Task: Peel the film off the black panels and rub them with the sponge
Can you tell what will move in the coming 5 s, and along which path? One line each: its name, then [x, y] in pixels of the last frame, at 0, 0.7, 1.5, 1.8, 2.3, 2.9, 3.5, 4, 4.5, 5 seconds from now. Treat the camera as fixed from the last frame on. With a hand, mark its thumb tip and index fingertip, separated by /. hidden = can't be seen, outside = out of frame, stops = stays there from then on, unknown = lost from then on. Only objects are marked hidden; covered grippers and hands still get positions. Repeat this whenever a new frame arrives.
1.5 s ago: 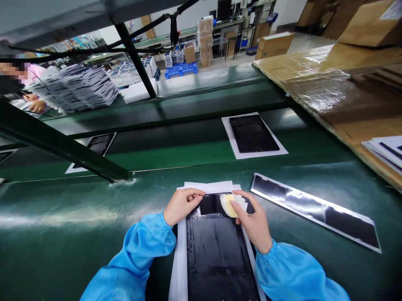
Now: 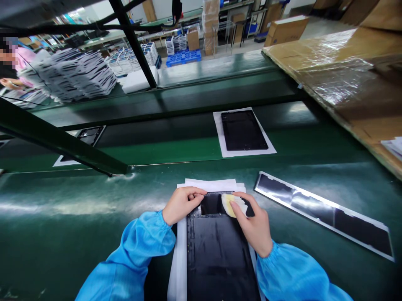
left hand: [201, 196]/[206, 194] [201, 196]/[206, 195] [202, 199]/[205, 195] [201, 200]/[205, 195] [201, 200]/[205, 196] [202, 201]/[205, 196] [202, 200]/[205, 196] [201, 200]/[205, 195] [202, 200]/[205, 192] [201, 213]/[204, 203]

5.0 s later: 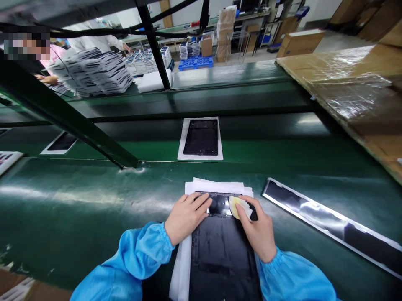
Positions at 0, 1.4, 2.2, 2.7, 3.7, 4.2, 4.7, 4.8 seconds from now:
yellow and white sponge: [240, 208] [242, 205] [233, 208] [235, 204] [232, 208] [239, 204] [238, 208] [241, 208]
left hand: [208, 212]/[211, 203] [206, 218]/[207, 214] stops
right hand: [240, 204]/[238, 199] [239, 202]/[235, 196] [240, 206]/[233, 199] [236, 201]/[229, 197] [234, 207]/[229, 201] [236, 205]/[232, 199] [238, 206]/[234, 196] [241, 205]/[236, 196]

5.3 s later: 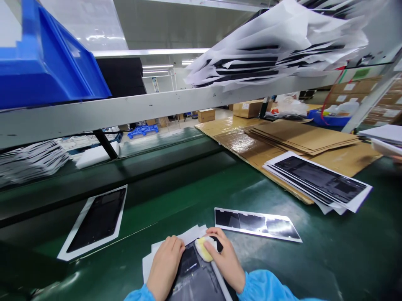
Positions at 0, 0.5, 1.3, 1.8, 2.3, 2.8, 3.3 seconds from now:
yellow and white sponge: [206, 247] [207, 246] [211, 247] [214, 245] [204, 282] [201, 279] [220, 232]
black panel on white sheet: [193, 283] [193, 283] [193, 283] [193, 283] [193, 283] [185, 281] [211, 260]
left hand: [182, 244]/[182, 252] [178, 243]/[182, 246] [177, 242]/[179, 251] [177, 242]/[179, 251] [173, 241]/[177, 249] [173, 241]/[175, 234] unknown
right hand: [205, 239]/[203, 240] [206, 238]/[203, 237] [208, 238]/[204, 244] [212, 237]/[202, 234] [203, 277]/[195, 279] [199, 269]/[191, 273] [220, 224]/[213, 226]

